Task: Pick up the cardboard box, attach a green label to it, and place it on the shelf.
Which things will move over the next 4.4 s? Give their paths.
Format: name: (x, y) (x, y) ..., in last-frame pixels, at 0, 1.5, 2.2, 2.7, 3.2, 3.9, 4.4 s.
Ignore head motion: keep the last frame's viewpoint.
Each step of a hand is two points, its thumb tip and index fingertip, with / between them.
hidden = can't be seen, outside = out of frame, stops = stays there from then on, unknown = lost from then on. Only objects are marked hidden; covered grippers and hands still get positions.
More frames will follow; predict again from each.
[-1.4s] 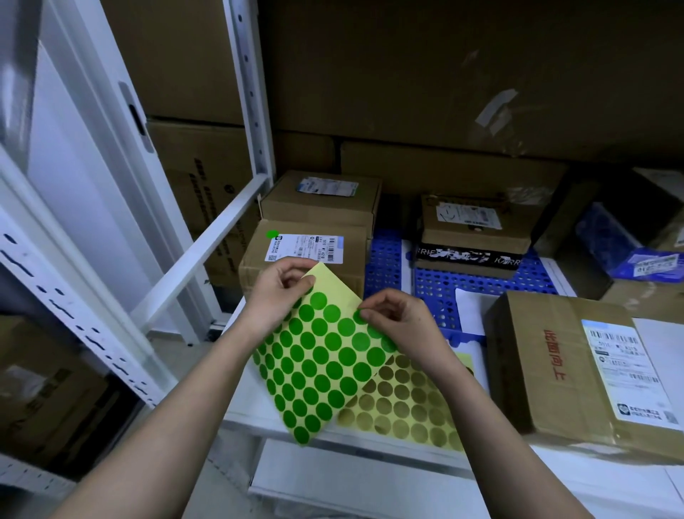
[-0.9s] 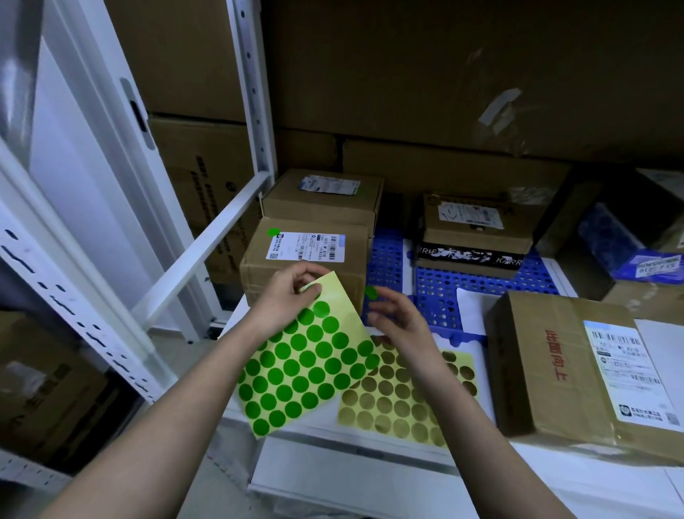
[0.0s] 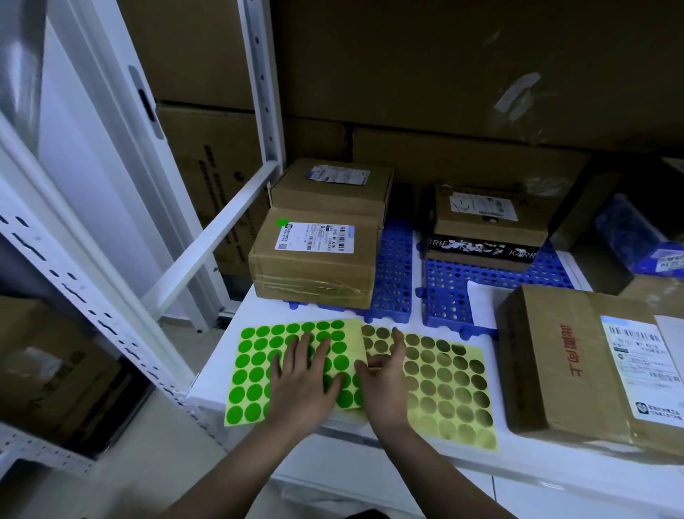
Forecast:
sheet of green dot stickers: (294, 369) (286, 351) stops
round green sticker: hidden (488, 338) (668, 419) (637, 424) (647, 431) (645, 426) (628, 421)
left hand: (340, 373)/(325, 333) (464, 328)/(473, 305) (597, 382)/(612, 365) (608, 383)/(614, 371) (634, 407)/(612, 370) (614, 377)/(596, 336) (540, 327)/(545, 338)
right hand: (356, 362)/(393, 327) (485, 332)/(494, 314) (642, 411)/(669, 421) (629, 408)/(625, 406) (622, 411)/(634, 388) outside/(681, 371) (682, 366)/(631, 367)

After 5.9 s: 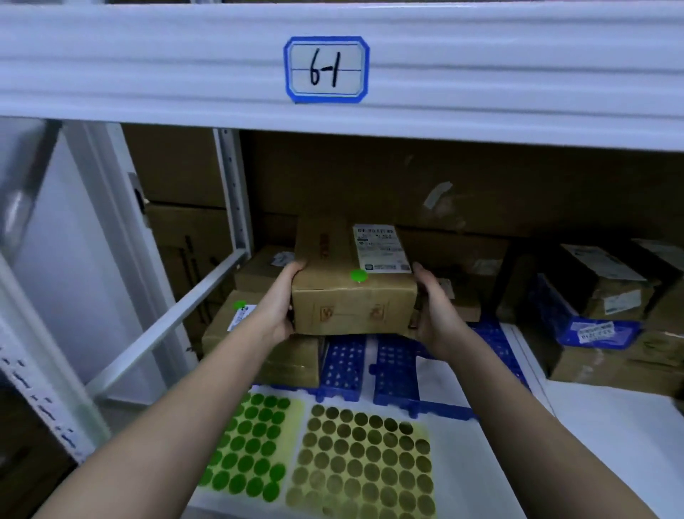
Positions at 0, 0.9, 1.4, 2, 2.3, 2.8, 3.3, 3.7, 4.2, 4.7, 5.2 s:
cardboard box with red print: (353, 274) (289, 252) (291, 247) (291, 252) (298, 247) (296, 248) (296, 249) (269, 244) stops
left hand: (310, 258)/(321, 276) (234, 231)/(225, 256) (238, 224)/(232, 245) (230, 238)/(232, 254) (231, 252)/(245, 259) (224, 248)/(239, 257) (239, 248)/(222, 240) (318, 241)/(313, 224) (494, 284)/(488, 273) (670, 354)/(657, 350) outside
right hand: (411, 263)/(394, 275) (315, 225)/(317, 248) (298, 222)/(320, 239) (303, 238)/(327, 248) (299, 263)/(324, 251) (306, 264)/(327, 257) (312, 261)/(330, 250) (371, 248)/(376, 248) (531, 283)/(533, 295) outside outside

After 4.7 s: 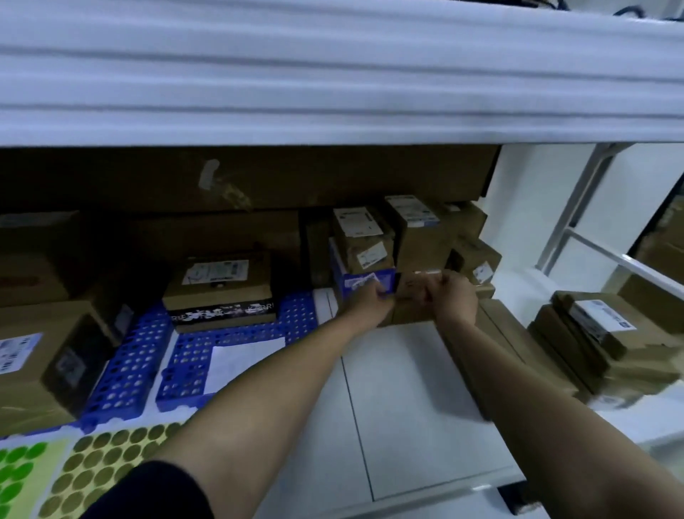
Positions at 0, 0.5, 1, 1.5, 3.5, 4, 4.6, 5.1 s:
cardboard box with 15H label: (518, 351) (497, 361) (490, 371) (450, 360) (284, 285) (265, 279) (256, 299) (211, 328)
left hand: (391, 297)/(390, 295) (499, 353)/(466, 336) (486, 353)/(496, 360) (432, 355)/(436, 364) (234, 332)/(191, 267) (237, 337)/(225, 278) (198, 291)/(184, 252) (133, 301)/(152, 313)
right hand: (428, 274)/(427, 288) (507, 327)/(531, 318) (514, 336)/(531, 346) (478, 328)/(488, 327) (293, 281)/(274, 275) unknown

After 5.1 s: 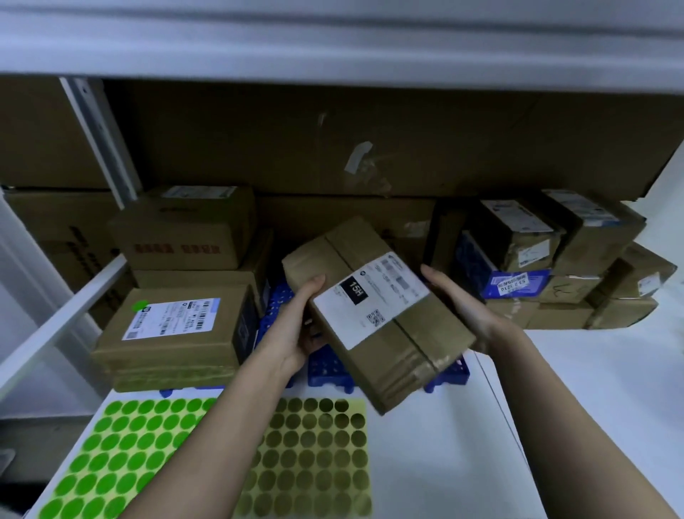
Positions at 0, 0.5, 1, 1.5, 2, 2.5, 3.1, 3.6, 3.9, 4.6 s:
cardboard box with 15H label: (377, 312) (372, 294) (392, 306) (401, 303) (401, 307) (429, 387) (458, 425) (454, 432) stops
left hand: (329, 279)/(335, 292) (317, 297)/(317, 303) (301, 274)/(328, 284) (291, 266)/(336, 286) (302, 265)/(336, 275) (352, 344)/(375, 364) (386, 388)/(408, 410) (390, 399)/(396, 403) (371, 391)/(365, 376) (191, 425)/(207, 413)
right hand: (422, 267)/(403, 289) (451, 286)/(424, 293) (477, 280)/(448, 283) (512, 282)/(473, 287) (501, 283)/(462, 290) (502, 353)/(479, 363) (517, 385)/(498, 394) (513, 392)/(503, 399) (506, 378)/(512, 358) (225, 432)/(223, 418)

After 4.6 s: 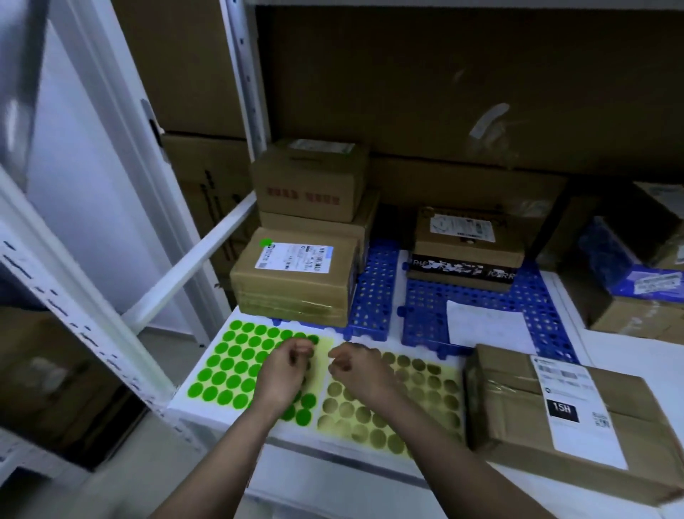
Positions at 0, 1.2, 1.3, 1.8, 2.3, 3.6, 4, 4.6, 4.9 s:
round green sticker: hidden hidden hidden hidden hidden (298, 389) (358, 365) (518, 403) (534, 427)
left hand: (302, 350)/(315, 343) (291, 357)/(302, 342) (285, 353)/(297, 341) (274, 380)/(268, 398) (292, 383)/(297, 387) (269, 406)/(276, 426) (347, 361)/(341, 359) (514, 393)/(512, 399) (536, 409)/(525, 412)
right hand: (330, 362)/(327, 351) (302, 384)/(317, 351) (296, 394)/(300, 371) (293, 370)/(294, 362) (293, 368)/(291, 365) (296, 378)/(297, 379) (363, 356)/(358, 359) (529, 397)/(533, 405) (562, 415)/(567, 425)

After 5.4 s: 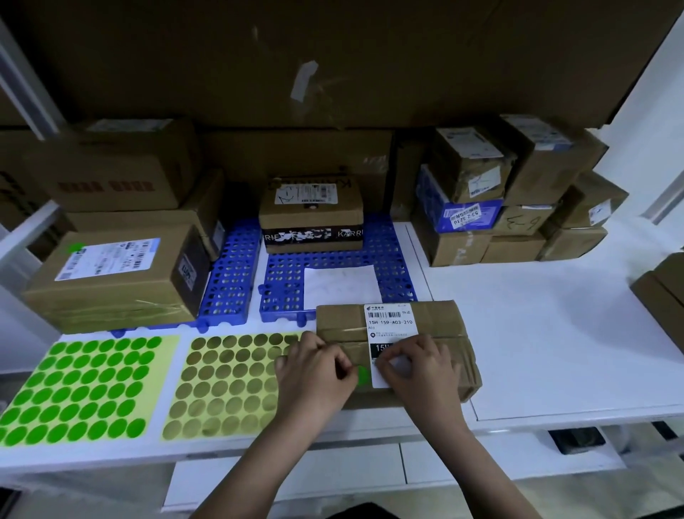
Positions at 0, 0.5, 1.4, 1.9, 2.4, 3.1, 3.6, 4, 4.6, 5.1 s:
cardboard box with 15H label: (395, 352) (395, 352) (395, 352) (389, 355) (399, 349) (308, 248) (150, 219) (87, 227) (83, 236) (81, 235)
round green sticker: (363, 376) (366, 379) (363, 380) (363, 377) (368, 369) (267, 266) (84, 224) (12, 236) (10, 240) (6, 231)
left hand: (359, 359)/(350, 361) (361, 359)/(353, 361) (359, 364)/(335, 316) (326, 351)/(306, 313) (331, 320)/(341, 318) (210, 220)/(234, 227) (6, 190)/(55, 202) outside outside outside
right hand: (379, 356)/(380, 354) (368, 369)/(376, 362) (374, 360)/(388, 334) (447, 331)/(449, 315) (463, 320)/(442, 329) (379, 215)/(366, 226) (222, 175)/(236, 196) (172, 192)/(183, 203) (155, 210)/(174, 218) (137, 199)/(172, 215)

